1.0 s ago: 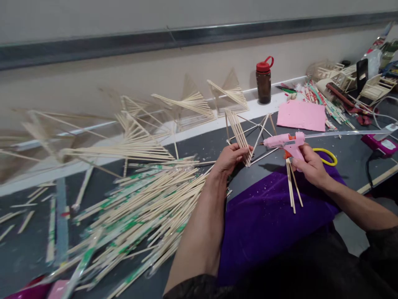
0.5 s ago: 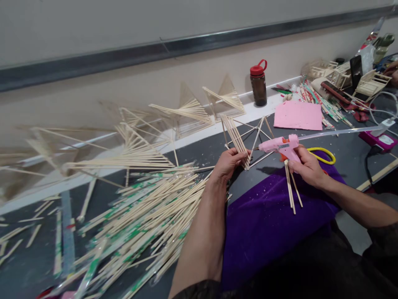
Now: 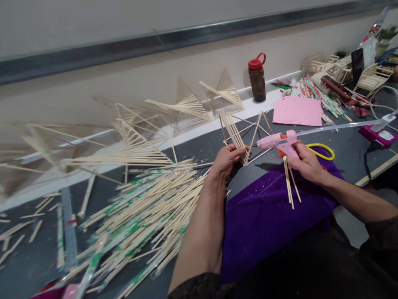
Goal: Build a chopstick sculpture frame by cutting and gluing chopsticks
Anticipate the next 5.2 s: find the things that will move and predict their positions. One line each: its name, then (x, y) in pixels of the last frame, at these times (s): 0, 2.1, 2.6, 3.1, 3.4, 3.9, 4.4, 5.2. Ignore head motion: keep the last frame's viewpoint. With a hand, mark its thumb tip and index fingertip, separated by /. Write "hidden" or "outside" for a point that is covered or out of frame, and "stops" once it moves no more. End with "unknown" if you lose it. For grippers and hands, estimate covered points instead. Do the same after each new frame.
pink hot glue gun: (283, 143) (305, 95) (304, 100) (307, 101) (304, 104) (308, 111) (305, 112) hidden
left hand: (249, 150)/(248, 148) (300, 118)/(294, 124) (295, 119)/(289, 126) (298, 121)/(292, 128) (298, 123)/(292, 130) (299, 128)/(296, 135) (300, 128)/(297, 135) unknown
right hand: (288, 159)/(284, 150) (304, 122)/(299, 118) unknown

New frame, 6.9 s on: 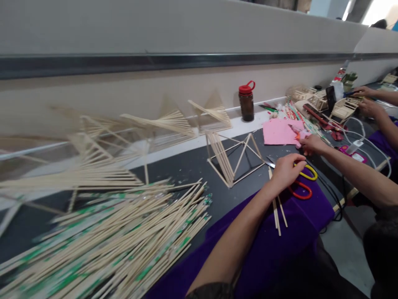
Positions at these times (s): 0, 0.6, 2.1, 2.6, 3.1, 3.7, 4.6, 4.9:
left hand: (304, 163)/(308, 162) (212, 154)/(202, 146) (235, 166)/(233, 161) (236, 169)/(233, 163) (235, 169)/(233, 163) (234, 168)/(233, 164) stops
right hand: (297, 142)/(300, 147) (274, 147)/(272, 145) (285, 185)/(286, 190) (283, 149)/(278, 154) (237, 186)/(234, 185) (282, 169)/(282, 172) (250, 171)/(251, 172) (267, 169)/(266, 171)

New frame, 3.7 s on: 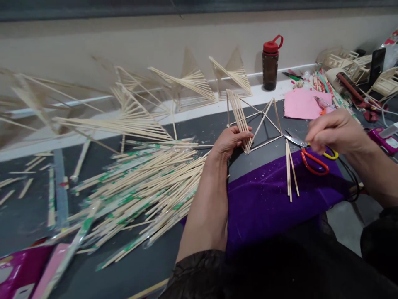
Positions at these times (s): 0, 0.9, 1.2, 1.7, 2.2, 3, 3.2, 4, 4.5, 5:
chopstick frame with a partial row of slats: (252, 122) (251, 122) (251, 120) (251, 120) (252, 119) (246, 123) (246, 122) (247, 123) (245, 122) (244, 125)
left hand: (252, 134)/(251, 131) (251, 133)/(251, 129) (251, 132)/(250, 128) (249, 131)/(248, 129) (250, 131)/(248, 129) (241, 124)/(240, 122) (241, 122)/(239, 122) (239, 122)/(238, 121) (236, 121)/(236, 121) (234, 123)/(233, 123)
right hand: (309, 135)/(306, 140) (267, 141)/(267, 142) (284, 142)/(283, 143) (281, 135)/(281, 138) unknown

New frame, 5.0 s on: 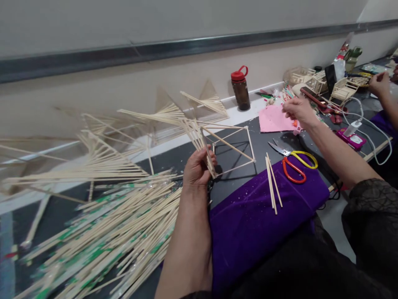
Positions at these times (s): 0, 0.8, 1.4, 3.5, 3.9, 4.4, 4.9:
chopstick frame with a partial row of slats: (221, 148) (222, 147) (217, 146) (224, 148) (226, 147) (231, 145) (231, 145)
left hand: (209, 148)/(210, 148) (209, 150)/(210, 148) (206, 148)/(206, 148) (216, 148)/(217, 147) (221, 148)/(220, 147) unknown
right hand: (284, 108)/(285, 108) (250, 129)/(254, 132) (293, 85)/(295, 94) (265, 86)/(262, 83) (253, 64)/(256, 66) (258, 76)/(261, 78) (273, 81)/(272, 85)

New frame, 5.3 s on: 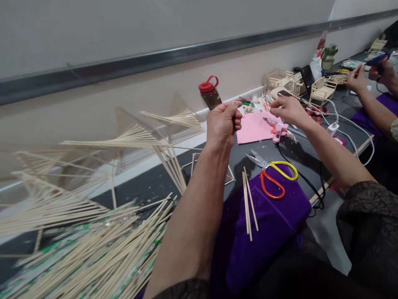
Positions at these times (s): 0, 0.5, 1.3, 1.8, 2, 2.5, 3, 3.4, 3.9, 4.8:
single wooden chopstick: (246, 203) (246, 203) (246, 203) (246, 203) (246, 203) (246, 203) (246, 203) (246, 203) (246, 203) (238, 190)
left hand: (242, 101)/(240, 106) (252, 112)/(250, 107) (254, 121)/(250, 126) unknown
right hand: (272, 111)/(271, 113) (277, 144)/(274, 141) (254, 127)/(254, 130) (265, 116)/(265, 114) (265, 109)/(265, 111) (252, 107)/(254, 104) (256, 194)/(255, 195) (253, 203)/(254, 202) (263, 207)/(262, 206) (238, 172)/(235, 166)

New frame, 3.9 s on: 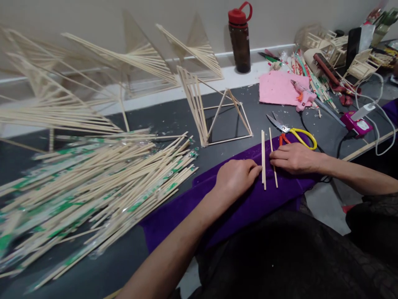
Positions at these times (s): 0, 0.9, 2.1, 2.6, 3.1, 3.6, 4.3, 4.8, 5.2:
single wooden chopstick: (262, 156) (260, 141) (250, 123) (254, 130) (256, 130) (260, 132) (254, 130) (236, 106) (209, 110)
left hand: (262, 167)/(260, 175) (265, 156)/(262, 160) (250, 155)/(247, 159) (256, 160)/(252, 164) (256, 160)/(252, 163) (258, 161)/(254, 164) (255, 156)/(253, 164) (234, 145)/(237, 152) (208, 135)/(216, 142)
right hand: (276, 165)/(273, 166) (267, 122)/(262, 117) (252, 88)/(248, 89) (255, 98)/(250, 102) (257, 100)/(255, 102) (264, 104)/(261, 108) (269, 91)/(266, 88) (227, 45)/(239, 53) (198, 37)/(210, 46)

